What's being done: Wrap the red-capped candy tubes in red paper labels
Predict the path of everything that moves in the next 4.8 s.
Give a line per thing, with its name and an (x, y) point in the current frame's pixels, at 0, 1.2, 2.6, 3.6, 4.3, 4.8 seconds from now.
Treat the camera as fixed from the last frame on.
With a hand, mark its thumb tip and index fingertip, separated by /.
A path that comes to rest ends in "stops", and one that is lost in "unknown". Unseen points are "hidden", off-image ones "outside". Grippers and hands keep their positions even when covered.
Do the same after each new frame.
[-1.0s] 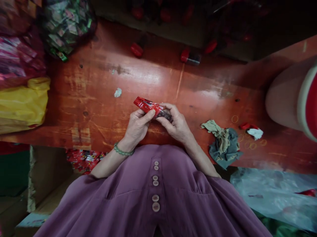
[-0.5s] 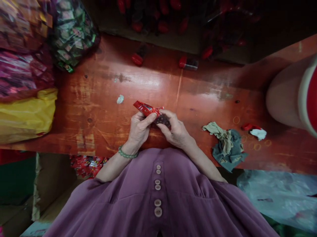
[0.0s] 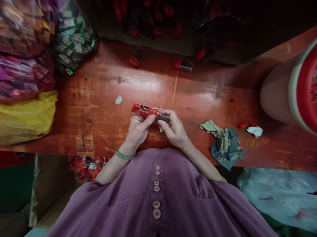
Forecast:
red-capped candy tube: (159, 116) (158, 121) (158, 119) (162, 113) (168, 113) (162, 118)
red paper label sleeve: (143, 111) (140, 111) (145, 106) (153, 101) (157, 102) (154, 106)
left hand: (157, 115)/(157, 112) (154, 118)/(157, 115) (157, 115)/(154, 115) (162, 109)/(161, 108) (168, 112)/(165, 108) (164, 115)/(163, 114)
right hand: (159, 121)/(159, 115) (155, 126)/(154, 116) (152, 125)/(151, 109) (160, 117)/(159, 116) (162, 116)/(161, 112) (160, 123)/(159, 119)

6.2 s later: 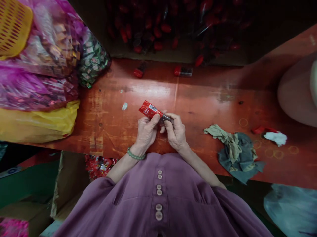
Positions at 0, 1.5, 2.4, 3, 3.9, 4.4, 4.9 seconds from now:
red-capped candy tube: (164, 118) (164, 117) (163, 121) (159, 122) (142, 128) (130, 137) hidden
red paper label sleeve: (151, 111) (152, 107) (153, 113) (153, 118) (136, 124) (122, 133) hidden
stack of red paper labels: hidden hidden hidden hidden (135, 127) (135, 127) (153, 120)
left hand: (161, 113)/(164, 115) (158, 113)/(159, 113) (162, 119)/(163, 122) (159, 120)/(163, 118) (136, 121)/(145, 117) (120, 132)/(125, 124) (98, 171)/(91, 176)
right hand: (165, 122)/(164, 115) (162, 120)/(161, 117) (157, 126)/(163, 117) (159, 127)/(164, 122) (141, 133)/(143, 121) (128, 143)/(128, 130) (160, 123)/(157, 118)

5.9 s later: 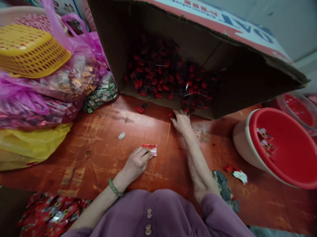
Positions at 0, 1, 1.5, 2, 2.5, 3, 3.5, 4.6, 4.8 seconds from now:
red-capped candy tube: (142, 108) (151, 120) (157, 98) (183, 118) (209, 139) (212, 139) (185, 147) (173, 187) (181, 185)
red-capped candy tube: (173, 115) (167, 125) (164, 130) stops
stack of red paper labels: (150, 150) (149, 150) (148, 147) (154, 146) (154, 147) (151, 147) (155, 149) (153, 157) (153, 157)
left hand: (151, 155)/(153, 154) (153, 154)/(154, 156) (152, 152)/(155, 153) (153, 153)/(155, 153) (155, 154)/(156, 156) (154, 152)/(155, 154) (153, 152)/(155, 152) (165, 183)/(165, 186) (162, 178)/(163, 181)
right hand: (171, 117)/(171, 111) (150, 122)/(149, 120) (156, 100)/(155, 99) unknown

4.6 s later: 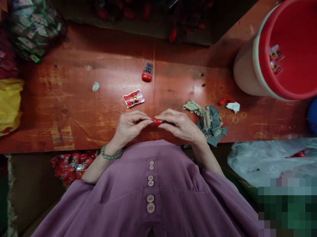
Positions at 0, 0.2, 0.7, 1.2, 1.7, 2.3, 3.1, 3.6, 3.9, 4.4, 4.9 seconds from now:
red-capped candy tube: (161, 122) (169, 118) (159, 117) (154, 124) (152, 117) (146, 113) (142, 110) (142, 108) (141, 107) (125, 125) hidden
red paper label sleeve: (151, 121) (150, 117) (148, 119) (145, 124) (139, 119) (135, 110) (124, 99) (129, 97) (130, 100) (117, 123) hidden
left hand: (152, 120)/(153, 122) (148, 116)/(150, 119) (148, 119)/(148, 119) (151, 126)/(152, 125) (135, 115)/(143, 120) (145, 110)/(144, 112) (137, 103)/(140, 103) (137, 104)/(140, 102) (136, 106)/(140, 106) (126, 124)/(131, 121) (83, 143)/(77, 134)
right hand: (159, 125)/(152, 120) (163, 122)/(157, 116) (157, 122)/(150, 117) (152, 130)/(147, 127) (148, 119)/(147, 116) (146, 106)/(146, 108) (144, 114)/(142, 113) (143, 112)/(141, 111) (138, 111)/(138, 109) (125, 132)/(133, 126) (141, 102)/(135, 101)

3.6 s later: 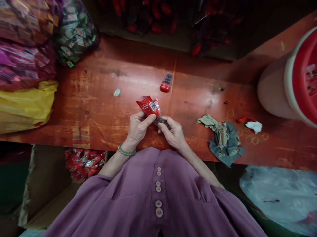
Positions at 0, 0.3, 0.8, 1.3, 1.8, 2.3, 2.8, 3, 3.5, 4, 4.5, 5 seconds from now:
red-capped candy tube: (159, 119) (158, 118) (140, 134) hidden hidden hidden hidden hidden hidden hidden hidden hidden
red-capped candy tube: (166, 82) (166, 82) (166, 82) (166, 82) (166, 82) (163, 84) (172, 104) (174, 117) (172, 127) (168, 128) (171, 129) (167, 129)
red paper label sleeve: (148, 107) (149, 110) (133, 131) hidden hidden hidden hidden hidden hidden hidden hidden hidden
red paper label sleeve: hidden hidden hidden hidden hidden hidden (151, 109) (151, 111) (156, 122) (155, 127) (155, 124) (157, 129)
left hand: (156, 116)/(158, 113) (155, 118)/(157, 117) (142, 134)/(146, 130) (100, 146)/(96, 136) (148, 114)/(156, 109) (155, 112)/(154, 111) (150, 108)/(150, 111) (151, 114)/(152, 115) (155, 125)/(156, 124) (156, 128)/(157, 126) (154, 127)/(155, 126) (155, 131)/(159, 129)
right hand: (159, 124)/(157, 121) (155, 122)/(154, 119) (140, 141)/(147, 135) (157, 111)/(150, 109) (156, 111)/(154, 109) (165, 87)/(162, 81) (176, 103)/(171, 96) (174, 113)/(168, 106) (167, 122)/(158, 117) (165, 123)/(158, 124) (167, 124)/(157, 119) (163, 124)/(156, 125)

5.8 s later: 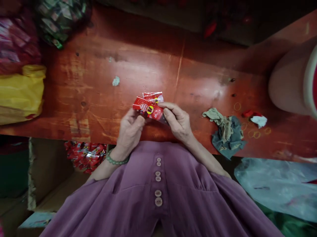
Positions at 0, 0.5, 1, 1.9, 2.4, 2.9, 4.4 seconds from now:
red-capped candy tube: (160, 116) (156, 110) (159, 108) (140, 121) hidden hidden hidden
red paper label sleeve: (147, 109) (137, 100) (142, 98) (132, 117) hidden hidden hidden
left hand: (147, 119)/(148, 105) (148, 107)/(148, 106) (153, 105)/(153, 106) (136, 121)/(138, 121) (91, 145)/(78, 135) (165, 111)/(168, 96) (148, 104)/(160, 98)
right hand: (164, 110)/(155, 106) (157, 116)/(153, 107) (155, 112)/(155, 104) (140, 129)/(146, 123) (162, 106)/(158, 99) (194, 111)/(192, 102) (230, 7)/(235, 9)

